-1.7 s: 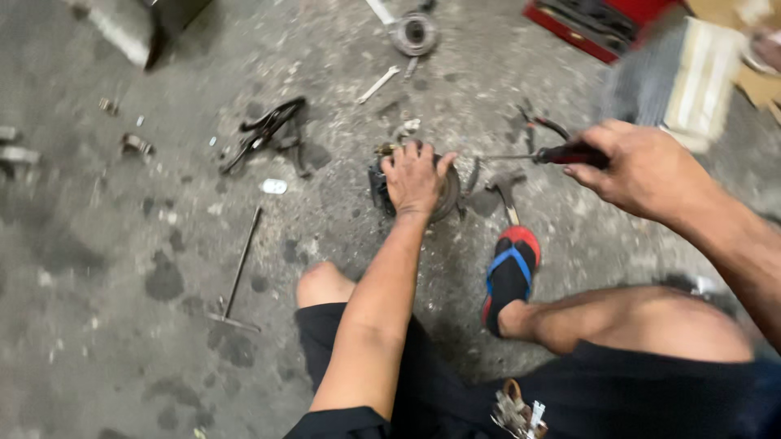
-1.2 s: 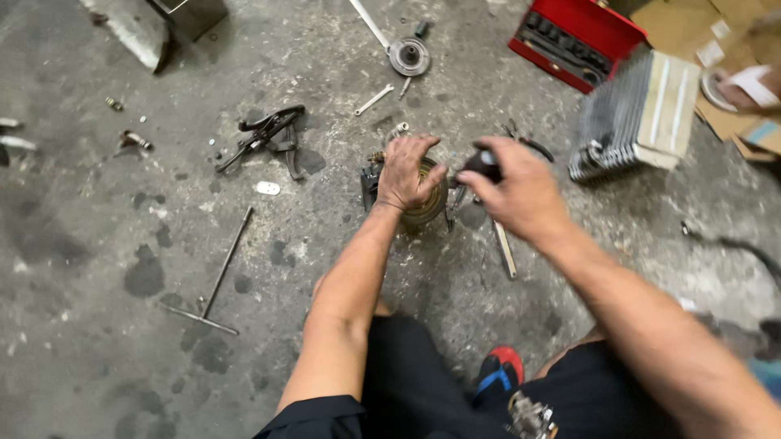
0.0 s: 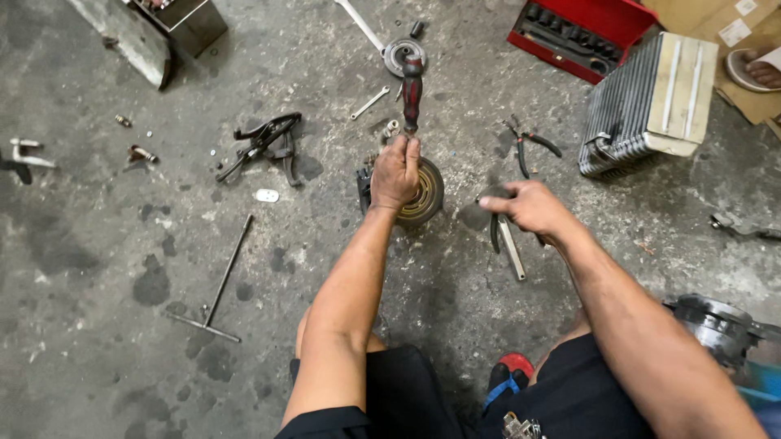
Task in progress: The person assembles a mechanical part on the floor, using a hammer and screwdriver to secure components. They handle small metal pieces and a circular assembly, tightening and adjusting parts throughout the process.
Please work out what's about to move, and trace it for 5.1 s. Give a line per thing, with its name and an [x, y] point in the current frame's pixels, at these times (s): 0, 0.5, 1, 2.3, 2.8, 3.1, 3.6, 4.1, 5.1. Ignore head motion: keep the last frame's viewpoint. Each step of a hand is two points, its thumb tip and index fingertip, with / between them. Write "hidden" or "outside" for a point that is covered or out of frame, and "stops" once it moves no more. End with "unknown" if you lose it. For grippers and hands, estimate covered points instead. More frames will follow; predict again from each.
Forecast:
red and black screwdriver: [411, 116] [333, 103] [381, 165] [405, 173] [406, 176] [417, 185] [436, 194] [426, 189] [420, 209]
long pliers with black and orange handles: [497, 229] [447, 216] [450, 216] [474, 199] [482, 159] [484, 155] [494, 197] [496, 186] [509, 193]
left hand: [418, 139]/[412, 150] [359, 123]/[368, 116] [402, 171]/[402, 170] [417, 187]/[416, 177] [412, 192]/[409, 188] [409, 195]/[416, 180] [434, 215]/[434, 185] [405, 202]/[413, 197] [410, 210]/[429, 206]
right hand: [485, 205]/[490, 198] [429, 219]/[431, 175] [438, 226]/[433, 181] [464, 169]/[463, 160] [468, 171]/[467, 157] [482, 187]/[485, 131] [490, 217]/[476, 196] [501, 214]/[477, 179] [500, 209]/[489, 187]

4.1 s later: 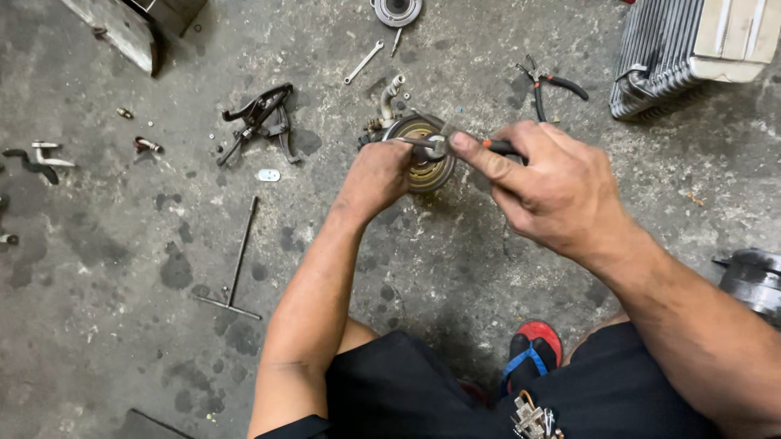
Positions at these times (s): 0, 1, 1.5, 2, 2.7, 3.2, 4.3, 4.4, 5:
red and black screwdriver: [430, 148] [417, 172] [420, 157] [368, 113] [402, 112] [417, 114] [397, 196] [401, 211] [422, 233]
long pliers with black and orange handles: [478, 144] [492, 154] [457, 166] [498, 133] [493, 122] [490, 61] [530, 112] [539, 105] [533, 101]
left hand: [407, 164]/[415, 158] [407, 174]/[426, 168] [408, 173]/[417, 163] [396, 132]/[397, 126] [411, 139]/[415, 132] [420, 142]/[416, 124] [401, 185]/[415, 179] [403, 187]/[421, 184] [414, 209]/[429, 200]
right hand: [492, 176]/[447, 140] [481, 173]/[445, 153] [468, 180]/[415, 162] [493, 163]/[459, 116] [488, 155]/[458, 104] [475, 92]/outside [516, 149]/[527, 85] [512, 138]/[535, 65] [513, 140]/[534, 80]

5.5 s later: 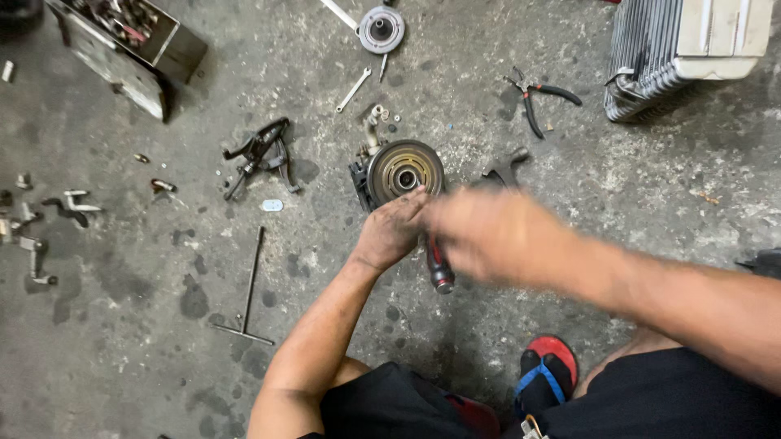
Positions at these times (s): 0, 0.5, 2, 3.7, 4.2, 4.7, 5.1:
compressor with round pulley: [400, 176] [400, 176] [400, 176] [385, 165] [390, 153] [400, 156] [403, 156]
red and black screwdriver: [433, 241] [437, 239] [466, 267] [396, 224] stops
left hand: [413, 217]/[433, 206] [426, 216]/[435, 208] [444, 254]/[439, 256] [396, 194]/[377, 150] [396, 133]/[377, 130] [398, 148]/[383, 140] [397, 148]/[385, 140]
right hand: [454, 249]/[445, 227] [535, 382]/[473, 349] [476, 185]/[489, 131] unknown

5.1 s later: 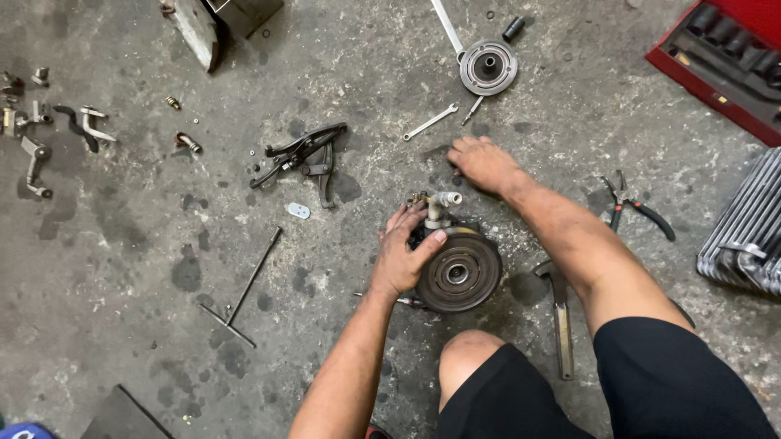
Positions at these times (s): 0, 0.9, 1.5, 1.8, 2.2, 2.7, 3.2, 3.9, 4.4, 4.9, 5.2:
compressor with round pulley: [451, 266] [470, 262] [496, 226] stops
small dark metal retaining ring: hidden [502, 250] [379, 272] [374, 263] [368, 270] [369, 272] [365, 274] [363, 274] [275, 380] [245, 425] [255, 428]
left hand: [442, 238]/[428, 214] [418, 234]/[385, 208] [372, 269]/[379, 251] [371, 265]/[376, 253] [364, 278]/[366, 265] [369, 283]/[367, 271] [365, 287]/[362, 277] [362, 280]/[362, 270] [266, 394]/[255, 384] outside [261, 436]/outside
right hand: [460, 168]/[450, 161] [505, 239]/[503, 231] [376, 275]/[372, 267] [375, 272]/[371, 259] [371, 270]/[369, 260] [373, 273]/[372, 261] [370, 273]/[370, 261] [366, 277]/[367, 267] [294, 377]/[282, 360] [282, 428]/[270, 419] [282, 429]/[273, 422]

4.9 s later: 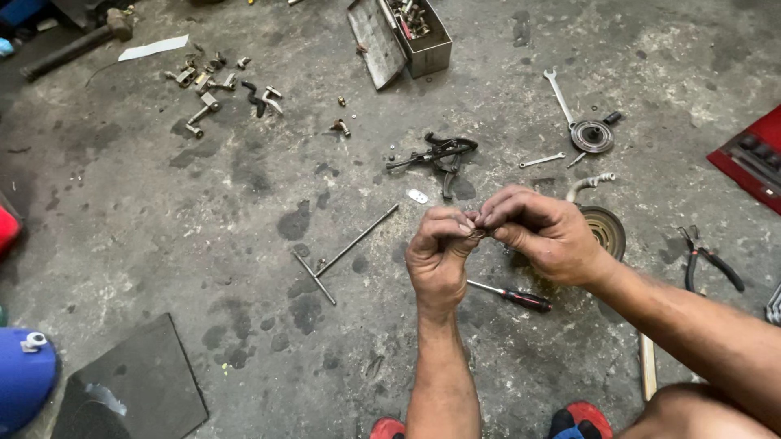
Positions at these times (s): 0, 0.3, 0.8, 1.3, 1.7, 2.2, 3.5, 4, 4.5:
small dark metal retaining ring: [477, 224] [480, 230] [483, 218] [490, 218] [490, 219] [502, 230] [500, 236] stops
left hand: [480, 235]/[467, 234] [484, 235]/[472, 236] [479, 221]/[477, 218] [474, 228]/[471, 221] [472, 228]/[458, 222] [496, 243]/[489, 227] [496, 249]/[485, 238] stops
right hand: [498, 235]/[491, 228] [495, 237]/[491, 231] [497, 224]/[491, 213] [509, 213]/[496, 216] [511, 217]/[498, 214] [513, 227]/[505, 220] [506, 233]/[501, 228] stops

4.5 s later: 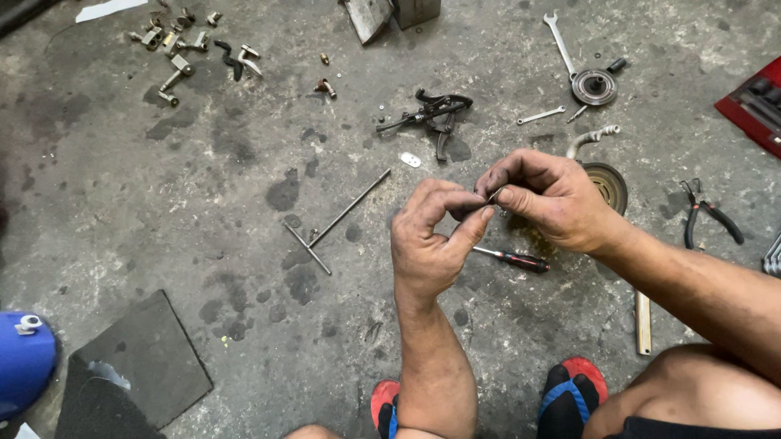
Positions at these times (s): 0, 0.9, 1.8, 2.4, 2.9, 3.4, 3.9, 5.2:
compressor with round pulley: [589, 193] [589, 193] [589, 193] [589, 193] [589, 193] [589, 193] [589, 193] [548, 197]
small dark metal retaining ring: [493, 196] [491, 198] [486, 194] [510, 196] [551, 188] [531, 190] [510, 196] [585, 204]
left hand: [489, 210]/[479, 199] [487, 209]/[477, 202] [480, 200]/[473, 200] [455, 199]/[448, 203] [531, 191]/[525, 181] [526, 192]/[528, 190] [507, 197]/[511, 198] [553, 193]/[544, 185]
right hand: [502, 195]/[494, 186] [504, 194]/[489, 190] [498, 197]/[490, 190] [509, 200]/[516, 194] [562, 198]/[562, 193] [539, 193]/[535, 184] [519, 208]/[509, 190] [592, 213]/[592, 196]

